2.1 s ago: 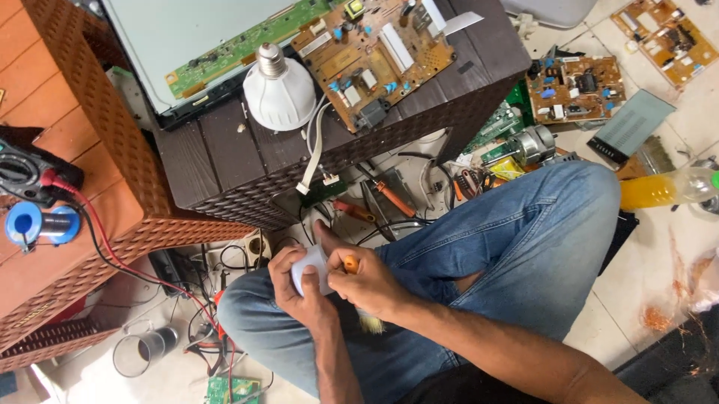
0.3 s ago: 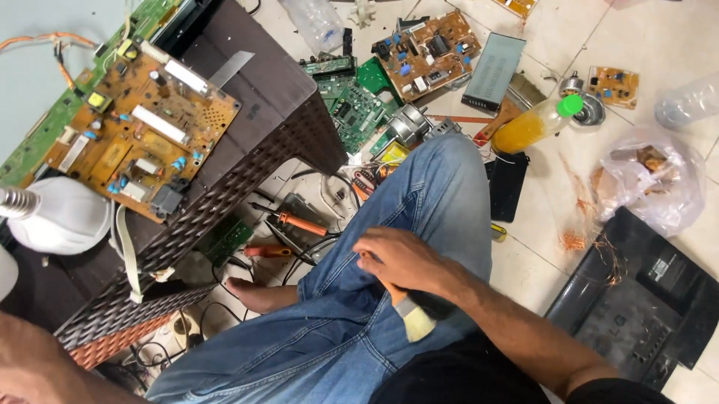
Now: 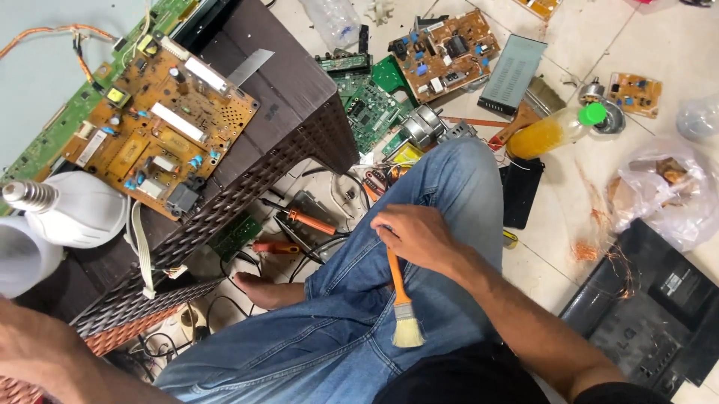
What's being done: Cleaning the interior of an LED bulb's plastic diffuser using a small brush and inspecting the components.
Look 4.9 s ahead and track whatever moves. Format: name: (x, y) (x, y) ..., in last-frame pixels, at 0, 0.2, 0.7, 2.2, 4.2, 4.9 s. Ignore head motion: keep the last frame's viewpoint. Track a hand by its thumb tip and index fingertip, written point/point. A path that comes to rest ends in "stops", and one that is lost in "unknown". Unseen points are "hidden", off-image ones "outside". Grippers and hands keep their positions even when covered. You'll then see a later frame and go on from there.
left hand: outside/(8, 290) outside outside (206, 288)/(215, 289) (221, 298)/(224, 300) (224, 294)/(229, 291)
right hand: (382, 230)/(378, 225) (380, 217)/(385, 224) (385, 220)/(384, 215) (473, 117)/(479, 115) unknown

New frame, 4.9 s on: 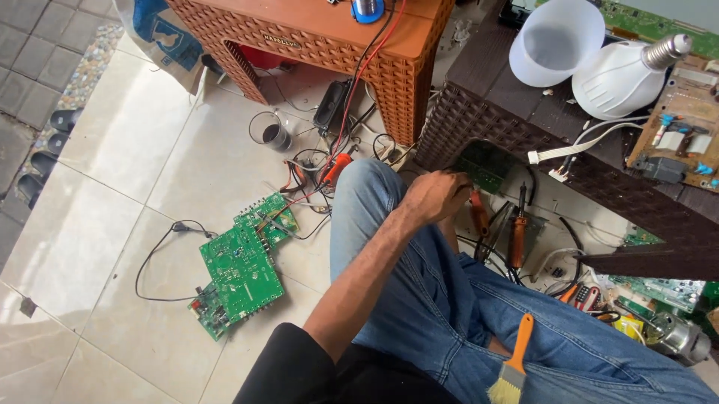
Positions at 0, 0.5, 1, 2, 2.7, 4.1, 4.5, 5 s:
white translucent plastic bulb diffuser: (556, 43) (556, 43) (556, 43) (556, 43) (556, 43) (552, 100) stops
orange hacksaw blade: hidden (650, 313) (547, 362) (596, 333) (641, 388) (587, 304) (550, 235) (536, 229)
left hand: (471, 191)/(464, 191) (553, 308)/(561, 296) (544, 328)/(542, 321) (544, 314)/(540, 322) (544, 127)/outside (592, 153)/(589, 48) (599, 128)/(585, 33) (601, 128)/(570, 56)

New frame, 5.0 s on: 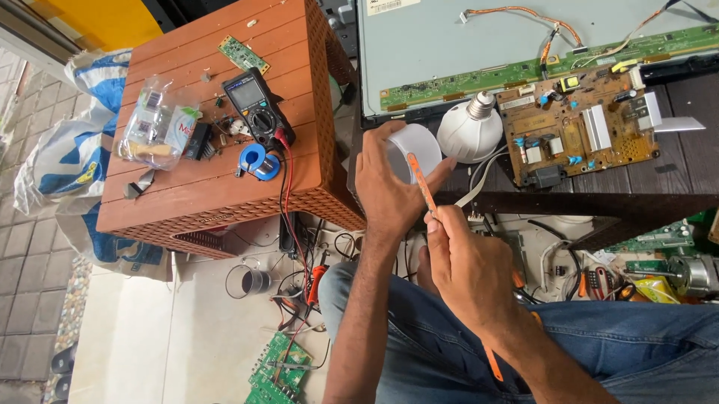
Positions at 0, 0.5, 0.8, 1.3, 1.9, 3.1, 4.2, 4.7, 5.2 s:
white translucent plastic bulb diffuser: (412, 154) (412, 153) (425, 157) (420, 156) (424, 156) (437, 153) stops
orange hacksaw blade: (454, 266) (451, 264) (458, 249) (471, 264) (461, 252) (489, 245) (492, 257) (483, 236) (482, 240)
left hand: (454, 164)/(400, 129) (455, 165)/(403, 128) (458, 169)/(413, 131) (463, 168)/(409, 132) (459, 166)/(409, 132) (465, 175)/(429, 124) stops
right hand: (436, 225)/(431, 221) (427, 214)/(426, 215) (436, 198)/(437, 197) (446, 218)/(444, 218) (438, 205)/(439, 203) (458, 201)/(459, 202) (465, 205)/(449, 217) (459, 181)/(441, 196) (455, 186)/(445, 200)

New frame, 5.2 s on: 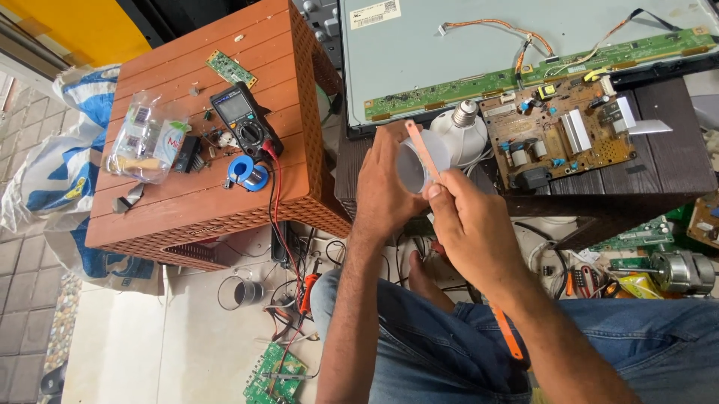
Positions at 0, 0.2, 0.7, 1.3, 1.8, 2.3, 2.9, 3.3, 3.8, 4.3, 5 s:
orange hacksaw blade: (464, 239) (469, 248) (460, 238) (450, 218) (461, 232) (483, 256) (478, 266) (459, 268) (494, 388) stops
right hand: (437, 188)/(429, 202) (438, 197)/(432, 207) (446, 211)/(444, 215) (435, 183)/(439, 184) (443, 204)/(444, 201) (462, 237)/(466, 240) (445, 223)/(447, 231) (423, 221)/(415, 243) (525, 350)/(519, 343) (663, 104)/(689, 111) (627, 311)/(603, 287)

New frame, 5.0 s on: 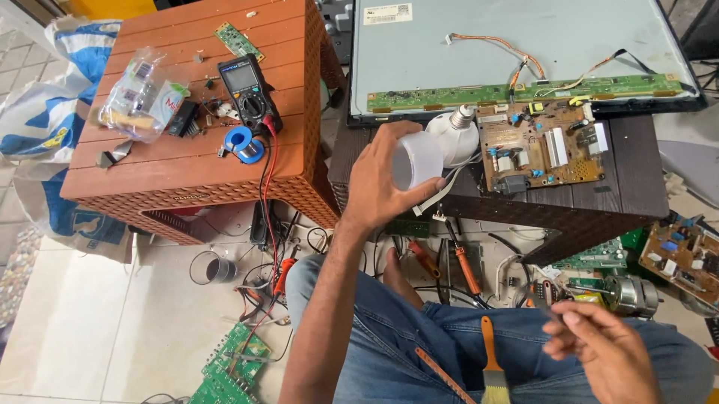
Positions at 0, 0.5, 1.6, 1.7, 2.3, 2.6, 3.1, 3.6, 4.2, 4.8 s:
small metal cutter blade: (547, 311) (509, 278) (420, 152) (419, 153) (420, 152) (418, 157) (424, 147) (421, 154) stops
left hand: (441, 183)/(416, 129) (439, 197)/(425, 122) stops
right hand: (577, 318)/(560, 296) (538, 255)/(522, 249) (430, 145)/(428, 142) (429, 147)/(428, 144) (429, 146)/(427, 146) (428, 150)/(427, 152) (433, 143)/(432, 144) (432, 149)/(433, 152) (432, 155)/(434, 161) (435, 151)/(437, 155)

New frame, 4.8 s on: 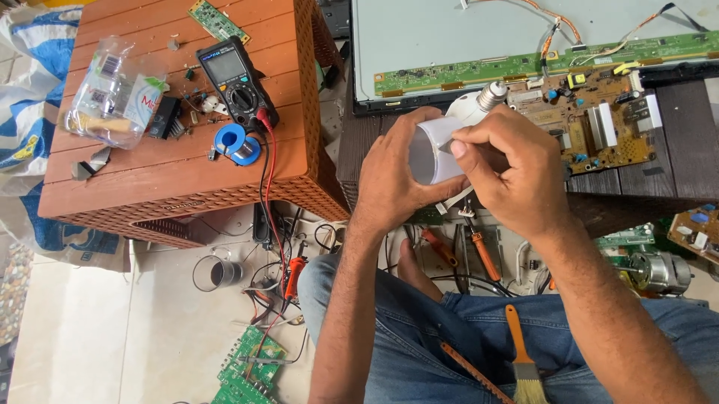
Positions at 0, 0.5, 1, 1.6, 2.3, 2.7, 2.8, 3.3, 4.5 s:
white translucent plastic bulb diffuser: (436, 150) (435, 151) (437, 149) (436, 151) (438, 150) (440, 149) (441, 149) (447, 160) (452, 158)
small metal cutter blade: (445, 146) (442, 152) (443, 159) (443, 150) (443, 147) (441, 162) (441, 177) (493, 152) (476, 185)
left hand: (463, 184)/(435, 114) (462, 185)/(435, 116) (462, 187)/(436, 118) (464, 186)/(436, 117) (467, 185)/(439, 116) (464, 188)/(439, 116) (461, 189)/(438, 117) (467, 204)/(450, 116) (473, 181)/(452, 119)
right hand: (458, 139)/(461, 144) (456, 146)/(457, 151) (456, 151)/(458, 162) (456, 144)/(456, 150) (458, 142)/(457, 146) (454, 158)/(454, 164) (454, 166)/(454, 171) (517, 153)/(512, 145) (486, 182)/(486, 177)

